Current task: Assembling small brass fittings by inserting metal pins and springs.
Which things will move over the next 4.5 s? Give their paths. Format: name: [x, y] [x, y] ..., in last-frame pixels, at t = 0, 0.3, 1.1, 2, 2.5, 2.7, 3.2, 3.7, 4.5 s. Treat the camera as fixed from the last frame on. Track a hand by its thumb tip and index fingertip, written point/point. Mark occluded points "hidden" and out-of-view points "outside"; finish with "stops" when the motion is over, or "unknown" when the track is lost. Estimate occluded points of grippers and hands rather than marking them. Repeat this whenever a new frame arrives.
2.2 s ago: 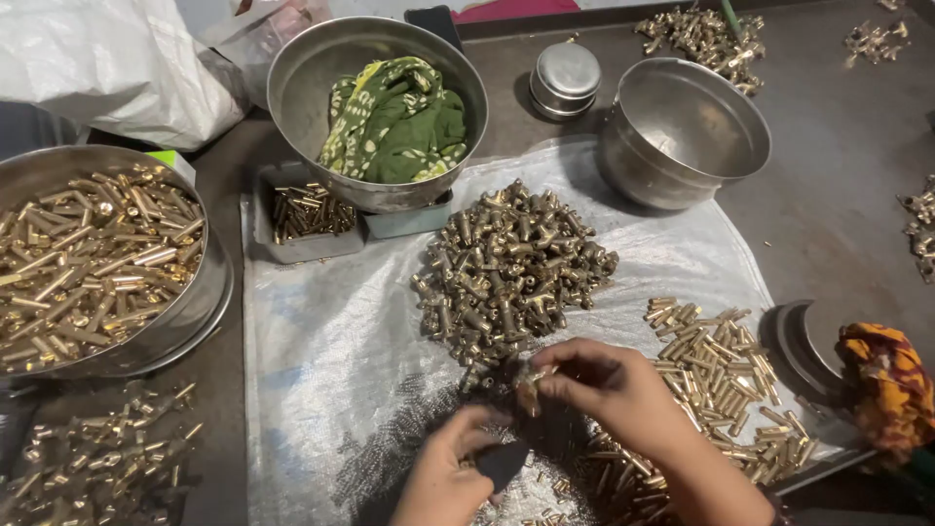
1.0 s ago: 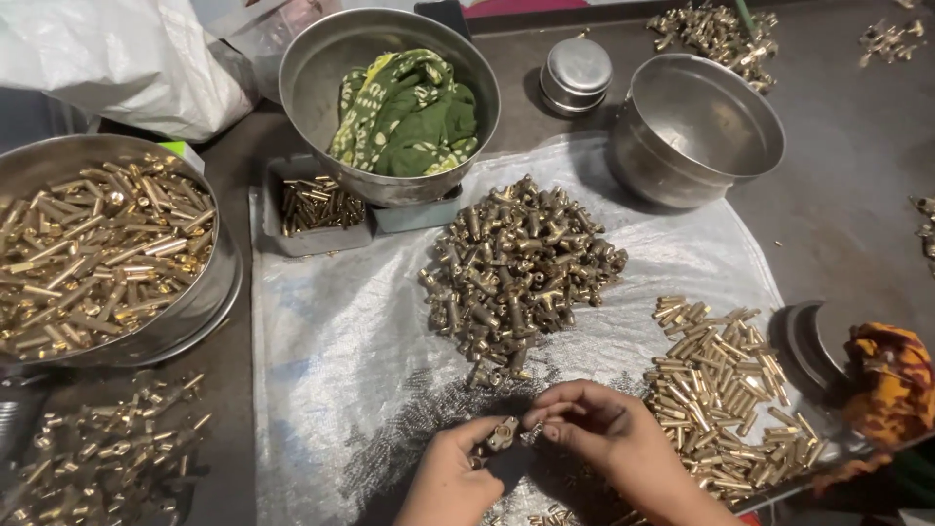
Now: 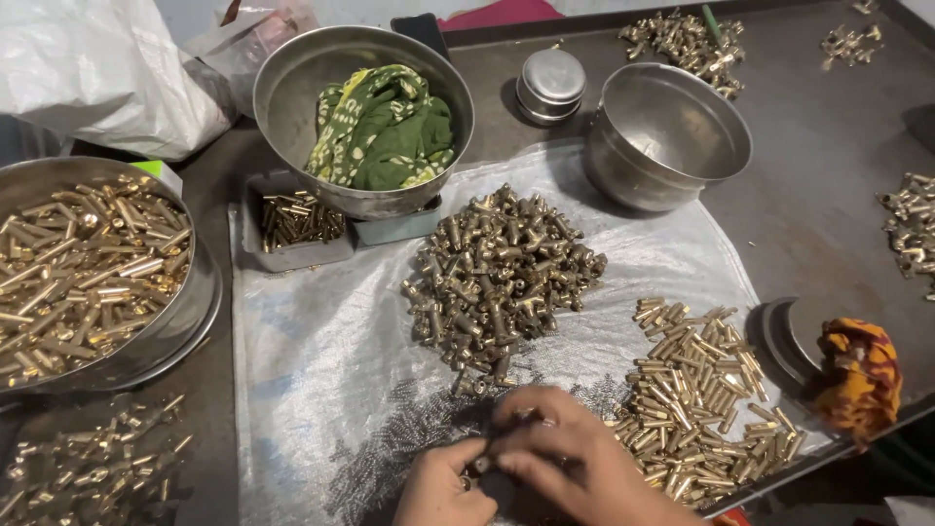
brass fitting: [478, 466] [486, 454] [507, 466] [498, 519] [458, 462] [454, 455] [457, 465] [461, 486] hidden
left hand: [501, 481]/[511, 459] [500, 470]/[519, 439] [518, 493]/[524, 485] [520, 471]/[530, 479] [448, 398]/[487, 436] [439, 400]/[478, 430] [447, 415]/[474, 435] [461, 423]/[482, 435] [497, 479]/[493, 470]
right hand: [511, 468]/[506, 456] [653, 311]/[653, 295] [529, 448]/[528, 447] [521, 484]/[515, 468] [709, 389]/[689, 380] [875, 366]/[858, 356] [868, 368]/outside [751, 365]/[754, 335] [653, 386]/[618, 345]

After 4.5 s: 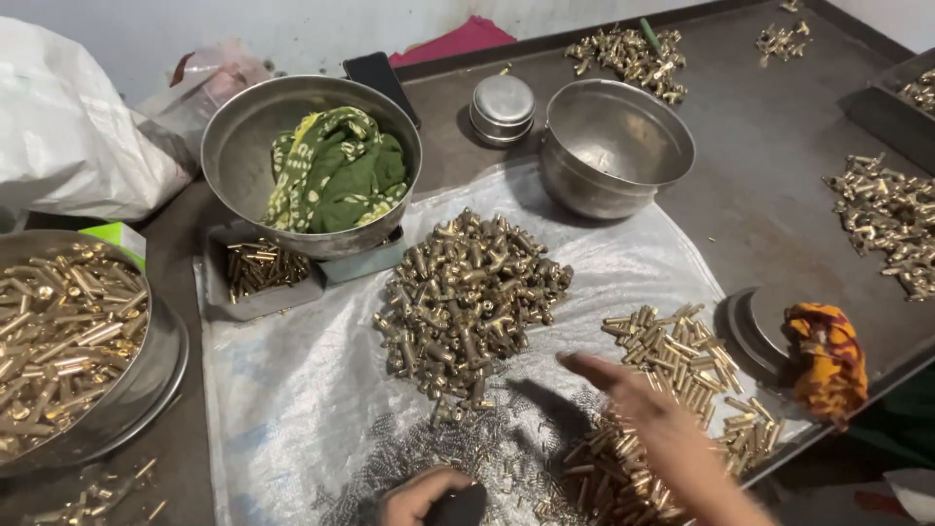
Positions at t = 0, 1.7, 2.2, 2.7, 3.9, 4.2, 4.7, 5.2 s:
brass fitting: hidden [434, 489] [437, 492] [437, 487] [487, 513] outside hidden hidden
brass fitting: hidden hidden hidden hidden hidden hidden [529, 335] [505, 389]
left hand: [475, 501]/[471, 491] [398, 461]/[450, 476] [421, 440]/[450, 479] [429, 420]/[458, 458] [478, 456]/[497, 475] outside/[437, 502] [243, 513]/[262, 444] [492, 479]/[509, 434]
right hand: [606, 391]/[576, 352] [378, 304]/[372, 284] [660, 369]/[651, 358] [552, 421]/[547, 407] [517, 496]/[519, 481] [516, 474]/[522, 458] [537, 340]/[538, 326] [571, 366]/[562, 349]

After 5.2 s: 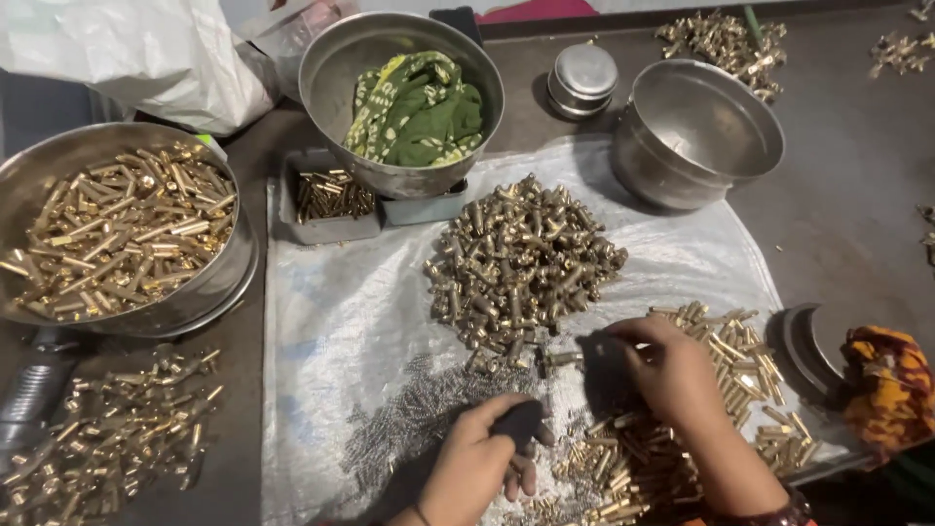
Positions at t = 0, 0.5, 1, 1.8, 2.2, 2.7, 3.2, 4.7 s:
brass fitting: [544, 363] [507, 417] [516, 441] [508, 424] [502, 425] [502, 426] [499, 430] [499, 455]
left hand: [519, 441]/[541, 404] [517, 444]/[531, 412] [527, 465]/[537, 440] [528, 440]/[530, 423] [528, 438]/[529, 430] [526, 444]/[532, 421] [520, 446]/[524, 435] [505, 428]/[518, 447]
right hand: [615, 352]/[608, 334] [581, 349]/[589, 334] [538, 442]/[540, 429] [643, 340]/[646, 327] [655, 326]/[664, 314] [667, 319]/[663, 298] [643, 329]/[643, 318] [601, 393]/[602, 377]

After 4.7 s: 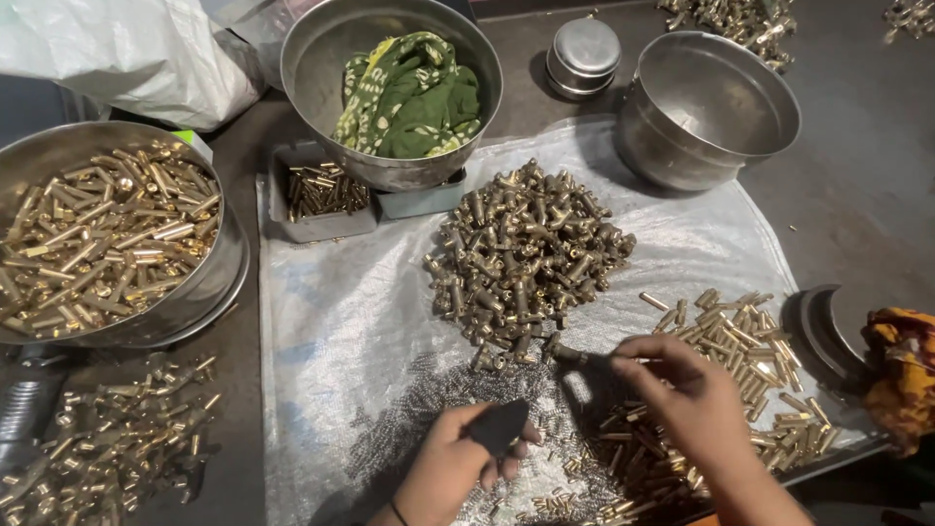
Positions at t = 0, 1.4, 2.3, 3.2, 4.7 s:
brass fitting: [565, 354] [565, 354] [491, 401] [515, 424] [529, 437]
left hand: [515, 425]/[530, 444] [507, 414]/[524, 443] [508, 430]/[520, 397] [530, 453]/[536, 431] [540, 463]/[543, 443]
right hand: [615, 385]/[615, 368] [533, 460]/[531, 437] [605, 354]/[606, 338] [563, 372]/[567, 351] [546, 417]/[538, 414]

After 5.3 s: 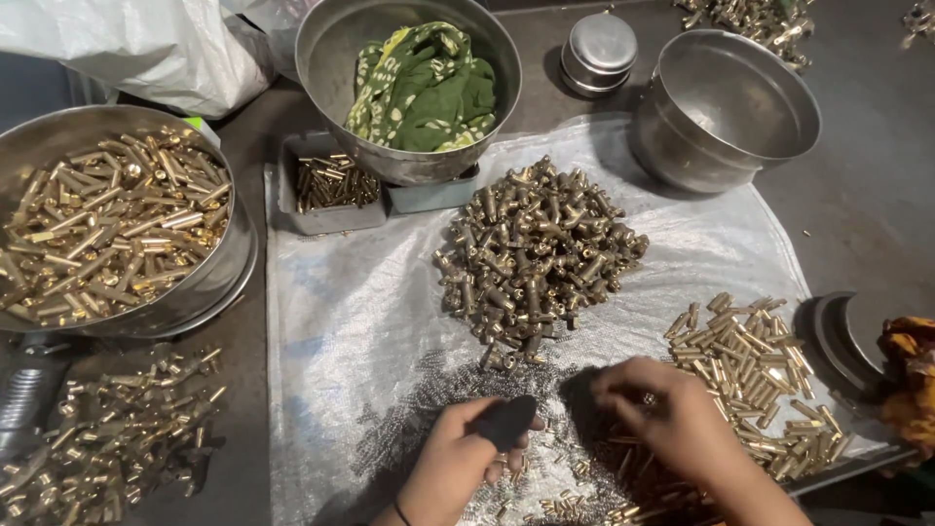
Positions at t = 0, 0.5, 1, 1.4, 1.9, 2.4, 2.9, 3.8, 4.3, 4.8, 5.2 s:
brass fitting: [510, 454] [494, 441] [500, 433] [497, 450] [495, 473] hidden hidden hidden hidden hidden hidden
brass fitting: hidden hidden hidden hidden hidden [592, 297] [506, 415] [513, 399] [512, 414] [517, 438] [514, 445]
left hand: [509, 432]/[534, 425] [500, 393]/[521, 434] [491, 387]/[516, 438] [494, 403]/[510, 431] [505, 426]/[519, 449] [515, 414]/[526, 448] [502, 464]/[525, 402] [513, 426]/[522, 403] [524, 439]/[524, 410] [513, 474]/[531, 442] [526, 473]/[534, 451]
right hand: [607, 401]/[602, 383] [583, 433]/[570, 408] [565, 406]/[560, 383] [530, 446]/[525, 423] [529, 460]/[534, 444] [601, 310]/[605, 291] [591, 352]/[592, 339] [572, 377]/[571, 354] [555, 415]/[545, 394] [686, 310]/[697, 302] [580, 385]/[574, 371]

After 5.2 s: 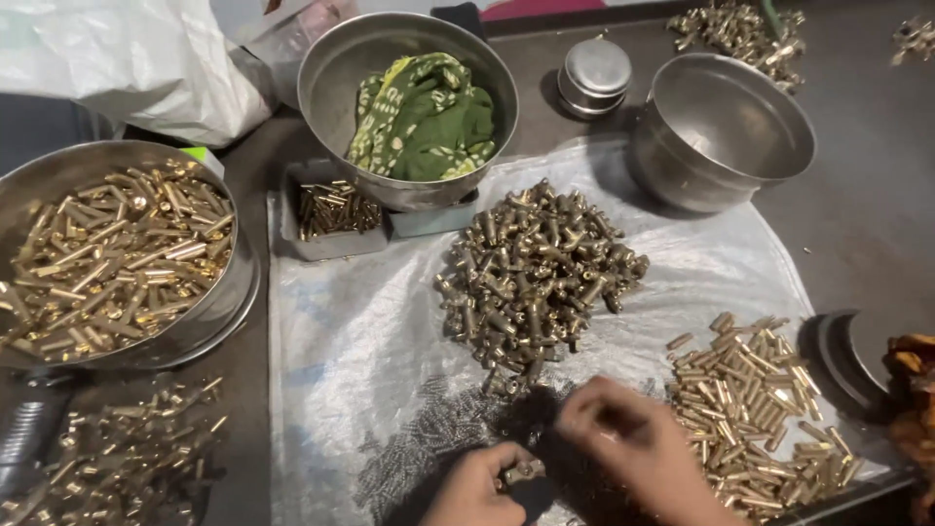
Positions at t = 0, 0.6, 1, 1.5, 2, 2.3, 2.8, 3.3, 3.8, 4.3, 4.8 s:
brass fitting: [522, 470] [533, 480] [512, 515] [502, 475] [510, 485] [506, 508] hidden hidden hidden hidden hidden
brass fitting: hidden hidden hidden hidden hidden hidden hidden hidden [550, 394] [495, 412] hidden
left hand: [535, 500]/[542, 477] [556, 499]/[558, 482] [543, 473]/[548, 495] [497, 415]/[525, 458] [501, 443]/[525, 455] [505, 460]/[527, 462] [218, 467]/[189, 414] [236, 499]/[234, 422] [528, 491]/[508, 419] [508, 426]/[511, 390] [553, 502]/[571, 493]
right hand: [588, 409]/[581, 395] [554, 465]/[541, 462] [561, 496]/[547, 480] [563, 487]/[553, 459] [545, 477]/[543, 457] [545, 487]/[545, 470] [601, 510]/[608, 491] [596, 347]/[593, 325] [580, 407]/[583, 383] [582, 381]/[580, 364] [565, 379]/[567, 360]

